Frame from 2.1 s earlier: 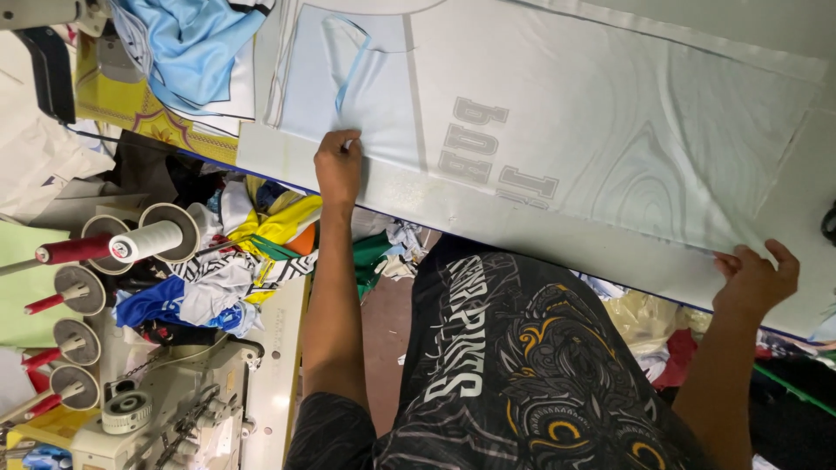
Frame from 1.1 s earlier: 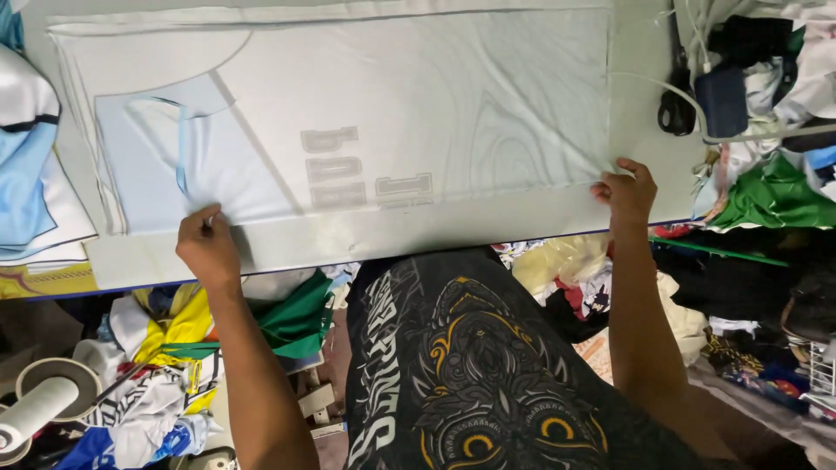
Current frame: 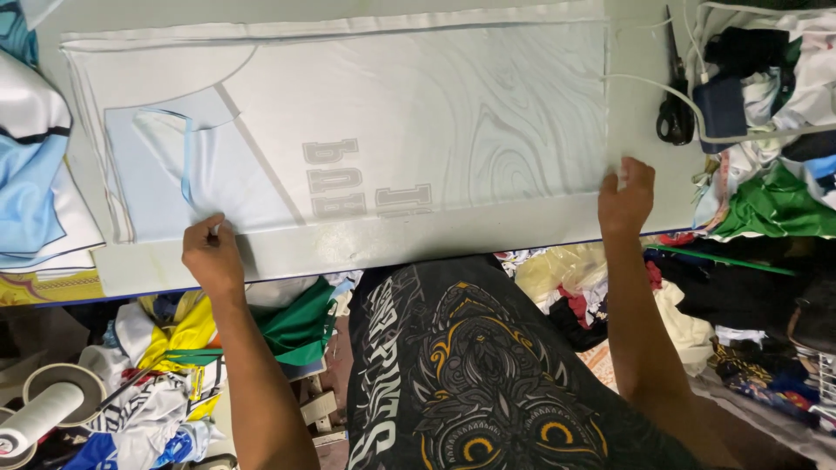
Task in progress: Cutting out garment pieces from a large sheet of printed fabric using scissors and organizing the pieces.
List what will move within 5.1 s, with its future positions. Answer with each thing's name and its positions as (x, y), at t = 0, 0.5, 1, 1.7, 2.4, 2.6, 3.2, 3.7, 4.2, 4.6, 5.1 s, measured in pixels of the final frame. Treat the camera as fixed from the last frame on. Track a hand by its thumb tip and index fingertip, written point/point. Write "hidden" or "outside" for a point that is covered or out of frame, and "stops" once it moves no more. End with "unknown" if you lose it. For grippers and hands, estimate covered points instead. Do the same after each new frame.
white and pale blue printed fabric panel: (355, 124) (383, 127) (373, 134) (365, 127) (362, 125) (362, 124) (362, 124) (366, 126) (340, 116) (333, 103) (333, 107)
left hand: (220, 227)/(220, 220) (218, 230)/(218, 215) (179, 153)/(163, 142) (147, 149)/(133, 148) (119, 171)/(104, 155) (123, 172)/(105, 156) (123, 171)/(108, 159) (122, 176)/(107, 152) (139, 217)/(121, 211) (235, 222)/(220, 231) (228, 219)/(224, 230)
right hand: (612, 172)/(623, 160) (544, 107)/(564, 78) (459, 115)/(464, 96) (438, 124)/(438, 107) (433, 124)/(436, 107) (433, 124)/(435, 105) (430, 123)/(434, 104) (435, 122)/(438, 107) (301, 165)/(288, 156) (147, 116)/(147, 110) (130, 123)/(137, 113)

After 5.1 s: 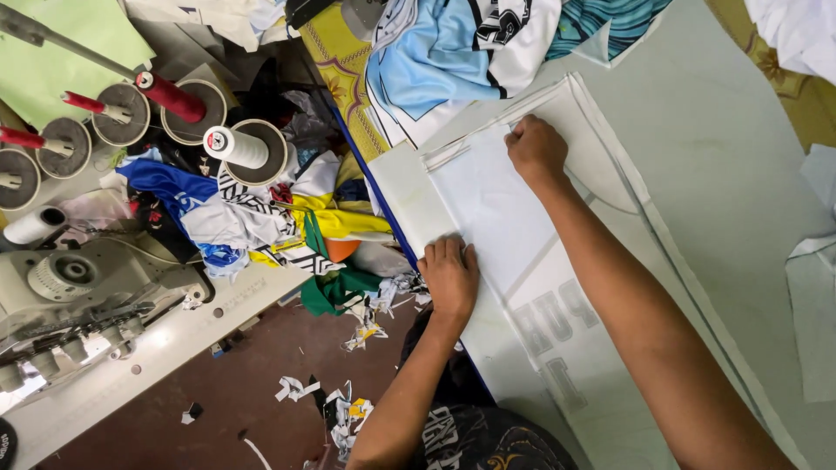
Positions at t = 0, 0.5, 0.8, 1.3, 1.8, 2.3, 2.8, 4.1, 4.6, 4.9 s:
white and pale blue printed fabric panel: (607, 300) (599, 292) (608, 295) (610, 292) (601, 319) stops
left hand: (470, 247)/(461, 249) (475, 245)/(466, 237) (470, 246)/(462, 233) (464, 248)/(460, 232) (491, 268)/(485, 239) (479, 169)/(472, 140) (508, 168)/(504, 133) (576, 366)/(585, 324) (616, 463)/(633, 424) outside
right hand: (509, 136)/(517, 137) (506, 133)/(510, 124) (518, 130)/(516, 119) (514, 129)/(513, 116) (541, 185)/(541, 168) (514, 218)/(527, 186) (517, 228)/(532, 193) outside outside outside

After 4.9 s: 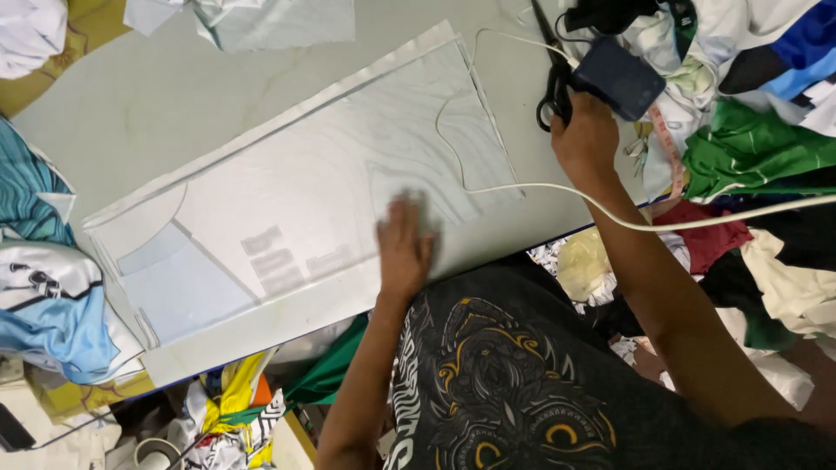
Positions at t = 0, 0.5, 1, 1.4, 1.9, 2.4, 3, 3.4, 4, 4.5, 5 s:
large black scissors: (558, 72) (556, 112) (537, 239) (373, 325) (253, 369) (232, 364) (225, 364) (219, 369) (213, 353) (196, 348) (188, 344)
left hand: (429, 234)/(416, 200) (502, 235)/(504, 200) (354, 287)/(329, 259) (273, 319)/(253, 301) (160, 344)/(138, 336) (179, 333)/(153, 329) (176, 335)/(153, 330) stops
right hand: (556, 117)/(569, 102) (549, 148)/(571, 144) (542, 267)/(554, 263) (398, 354)/(404, 341) (263, 392)/(287, 382) (235, 389)/(264, 383) (234, 389)/(254, 388) (225, 397)/(252, 392) (221, 376)/(244, 376) (202, 371)/(229, 369) (200, 366)/(219, 364)

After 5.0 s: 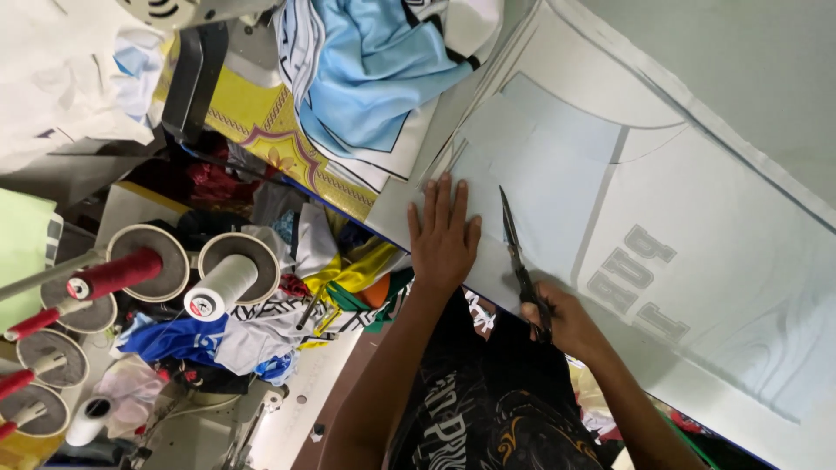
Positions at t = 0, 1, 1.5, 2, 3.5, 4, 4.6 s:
large black scissors: (520, 265) (538, 242) (535, 235) (527, 221) (519, 198) (628, 335) (749, 433)
small pale blue fabric offcut: hidden (483, 200) (483, 200) (483, 200) (483, 200) (465, 313) (569, 366)
left hand: (478, 217)/(464, 184) (479, 217)/(465, 182) (480, 215)/(466, 181) (480, 216)/(466, 182) (479, 215)/(467, 183) (449, 326)/(454, 313) (531, 363)/(532, 347)
right hand: (517, 304)/(526, 317) (540, 275)/(557, 285) (538, 268)/(555, 275) (529, 255)/(548, 263) (516, 234)/(542, 241) (636, 373)/(645, 376) outside/(756, 467)

